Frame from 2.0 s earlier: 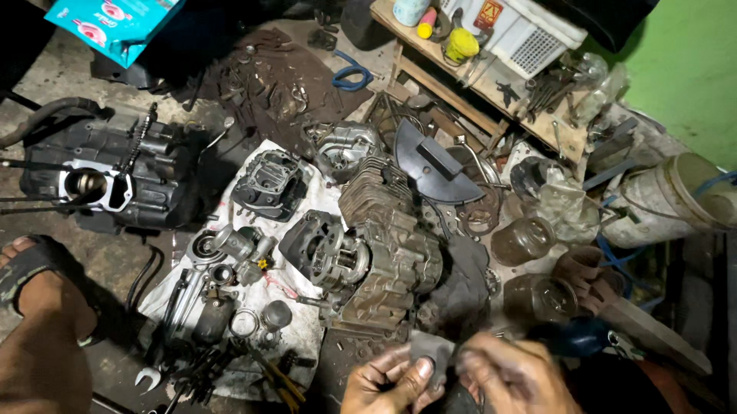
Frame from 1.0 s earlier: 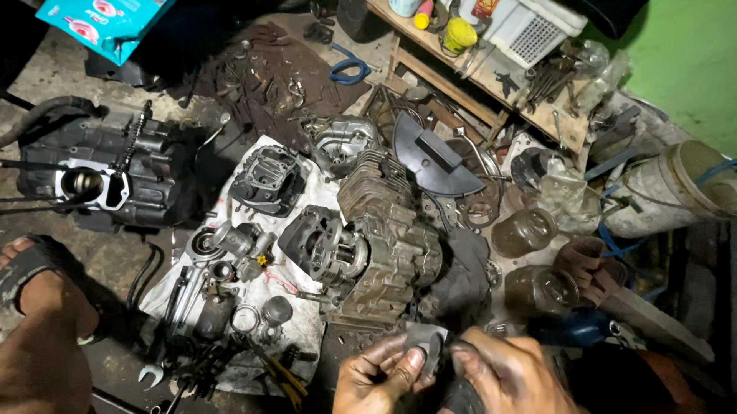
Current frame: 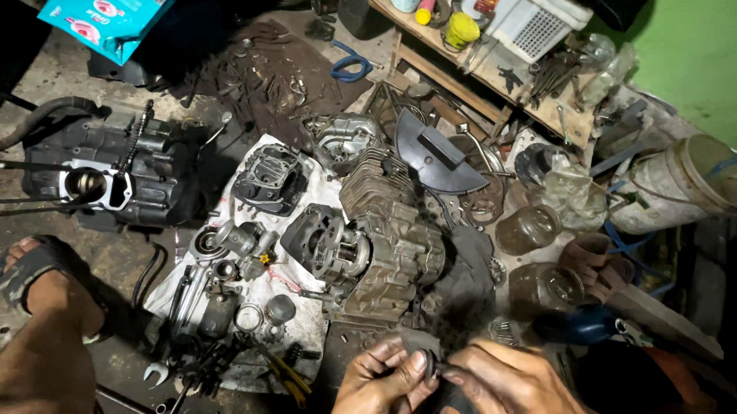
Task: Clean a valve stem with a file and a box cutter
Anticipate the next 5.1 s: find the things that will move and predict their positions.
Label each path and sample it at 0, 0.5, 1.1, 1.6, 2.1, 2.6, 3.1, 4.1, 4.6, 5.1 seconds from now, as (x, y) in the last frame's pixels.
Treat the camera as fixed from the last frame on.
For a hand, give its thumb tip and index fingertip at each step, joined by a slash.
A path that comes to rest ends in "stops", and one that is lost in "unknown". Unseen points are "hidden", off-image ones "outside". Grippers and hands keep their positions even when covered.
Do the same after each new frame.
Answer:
small grey sandpaper piece: (423, 346) (432, 347) (434, 351) (433, 349) (432, 351) (439, 357) (443, 363) (438, 363) (431, 359) (434, 367)
metal engine valve: (441, 368) (455, 343) hidden hidden hidden hidden hidden (452, 375) (454, 360) hidden
left hand: (421, 361)/(418, 343) (431, 360)/(435, 340) (428, 354)/(440, 345) (427, 353)/(432, 338) (427, 354)/(428, 343) (429, 355)/(436, 345) stops
right hand: (454, 380)/(450, 374) (467, 350)/(489, 376) (451, 370)/(446, 393) (467, 350)/(484, 386) (461, 365)/(460, 337) (454, 374)/(440, 374) (475, 380)/(480, 361) (459, 371)/(445, 389) (468, 366)/(465, 361) (453, 385)/(450, 392)

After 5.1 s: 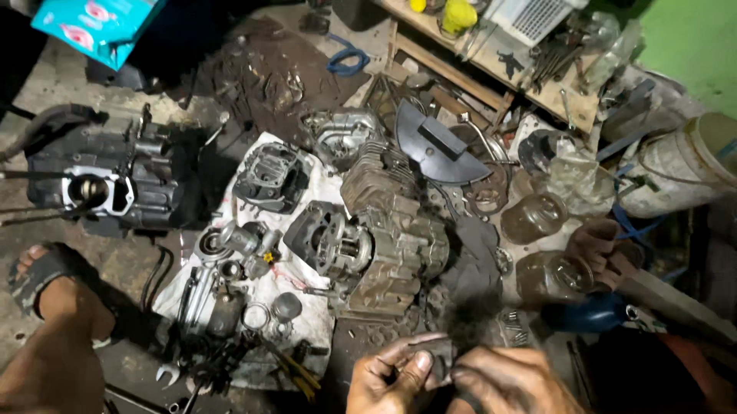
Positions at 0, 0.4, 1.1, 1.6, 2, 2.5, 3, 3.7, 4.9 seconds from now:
left hand: (431, 356)/(441, 338) (430, 354)/(440, 335) (432, 358)/(441, 332) (431, 355)/(434, 370) (437, 357)/(447, 345) (442, 359)/(450, 347) (441, 360)/(448, 344) (439, 363)/(447, 345) (425, 348)/(424, 320)
right hand: (455, 375)/(452, 382) (457, 374)/(459, 375) (465, 365)/(473, 379) (462, 377)/(463, 372) (467, 386)/(468, 376) (482, 363)/(489, 376) (470, 374)/(485, 378) (481, 374)/(487, 348) (468, 365)/(461, 353)

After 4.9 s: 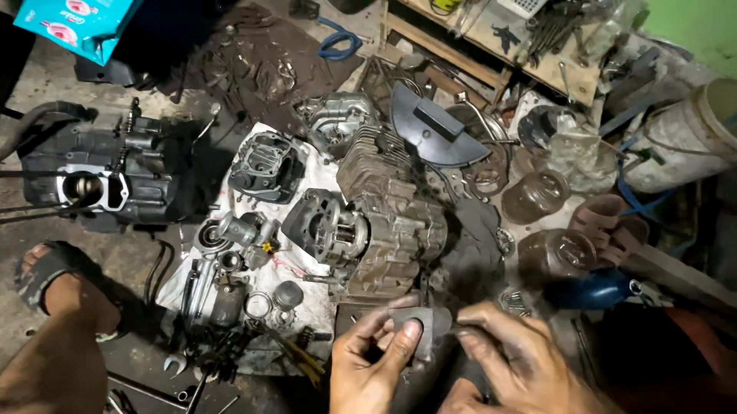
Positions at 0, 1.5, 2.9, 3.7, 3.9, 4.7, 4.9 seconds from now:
small grey sandpaper piece: (419, 328) (422, 337) (425, 342) (431, 331) (432, 338) stops
metal engine valve: (453, 330) (435, 337) hidden (441, 332) (442, 336) stops
left hand: (417, 327)/(416, 301) (433, 336)/(423, 331) (438, 326)/(435, 327) (425, 329)/(433, 328) (428, 331)/(431, 332) (426, 336)/(431, 336) (430, 343)/(429, 332)
right hand: (459, 342)/(453, 331) (457, 343)/(436, 336) (452, 352)/(457, 382) (461, 340)/(443, 331) (463, 342)/(438, 336) (470, 346)/(451, 334) (466, 355)/(457, 333)

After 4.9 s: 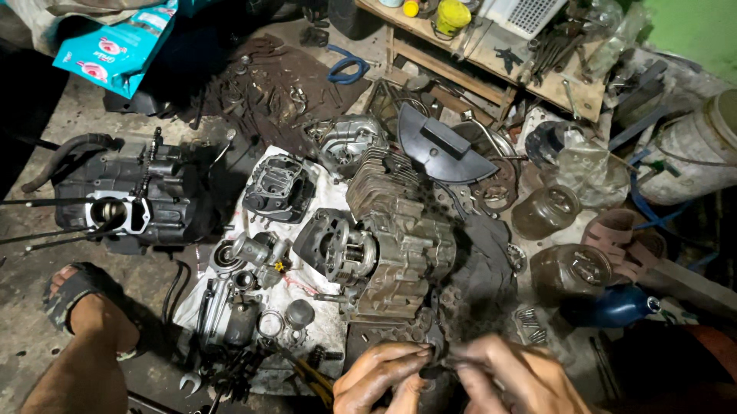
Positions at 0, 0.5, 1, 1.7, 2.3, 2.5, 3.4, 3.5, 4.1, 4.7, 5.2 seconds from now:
small grey sandpaper piece: (431, 368) (435, 364) (438, 358) (452, 340) (449, 351) (452, 347) (460, 349) (461, 348) (458, 348) (458, 353) (462, 356)
metal engine valve: (448, 363) (456, 362) (454, 354) (472, 336) (467, 342) (466, 343) (471, 349) stops
left hand: (430, 369)/(429, 358) (433, 365)/(431, 358) (438, 357)/(436, 347) (451, 342)/(446, 341) (451, 354)/(444, 349) (451, 352)/(446, 349) (460, 363)/(453, 357) (459, 362)/(453, 353) (459, 365)/(452, 359) stops
right hand: (470, 380)/(460, 357) (476, 351)/(480, 363) (472, 361)/(473, 363) (491, 345)/(514, 364) (484, 352)/(486, 348) (481, 360)/(499, 366) (481, 400)/(504, 369) (492, 357)/(509, 371) (490, 359)/(502, 367) (488, 362)/(497, 362) (489, 356)/(517, 366)

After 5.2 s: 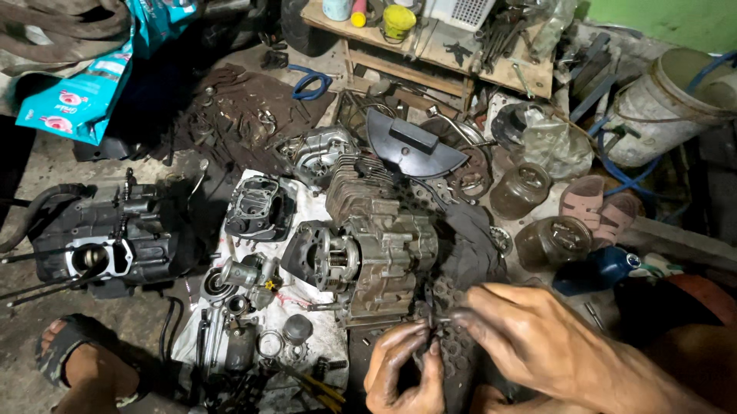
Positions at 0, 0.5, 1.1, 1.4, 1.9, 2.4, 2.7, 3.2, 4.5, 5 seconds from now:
small grey sandpaper piece: (433, 329) (430, 327) (432, 339) (434, 334) (429, 335) (434, 338) (433, 343) (437, 337) (423, 342) (444, 337)
metal engine valve: (447, 321) (457, 321) (446, 330) (446, 326) (447, 328) (449, 331) (447, 341) (451, 343) (443, 348) (459, 337)
left hand: (433, 339)/(428, 333) (436, 341)/(427, 336) (437, 344)/(430, 337) (438, 344)/(430, 337) (438, 347)/(428, 340) (443, 343)/(432, 336) (440, 343)/(434, 337) (446, 343)/(443, 330) (426, 355)/(417, 344) (452, 351)/(448, 343)
right hand: (459, 325)/(486, 330) (458, 331)/(463, 327) (460, 334)/(468, 331) (460, 332)/(481, 335) (460, 337)/(458, 329) (461, 338)/(467, 338) (462, 370)/(455, 345) (473, 367)/(470, 360) (463, 363)/(461, 338) (472, 341)/(485, 345)

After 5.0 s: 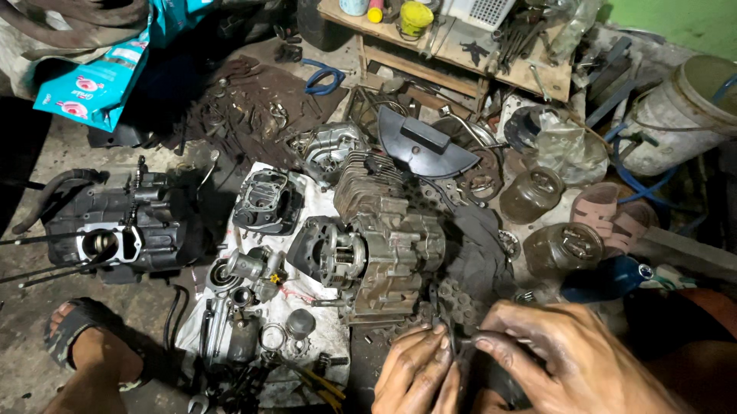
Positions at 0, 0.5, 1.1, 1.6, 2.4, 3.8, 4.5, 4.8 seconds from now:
small grey sandpaper piece: (450, 339) (458, 338) (456, 339) (454, 340) (437, 345) (434, 346) (433, 352) (430, 357)
left hand: (458, 354)/(454, 346) (465, 355)/(462, 343) (457, 357)/(457, 343) (457, 352)/(449, 349) (436, 359)/(429, 370) (430, 351)/(433, 354) (434, 345)/(428, 347) (417, 347)/(420, 346)
right hand: (479, 345)/(492, 350) (484, 343)/(490, 342) (482, 336)/(504, 344) (479, 347)/(470, 350) (492, 333)/(486, 319) (467, 347)/(486, 351) (456, 347)/(469, 345) (472, 357)/(450, 343)

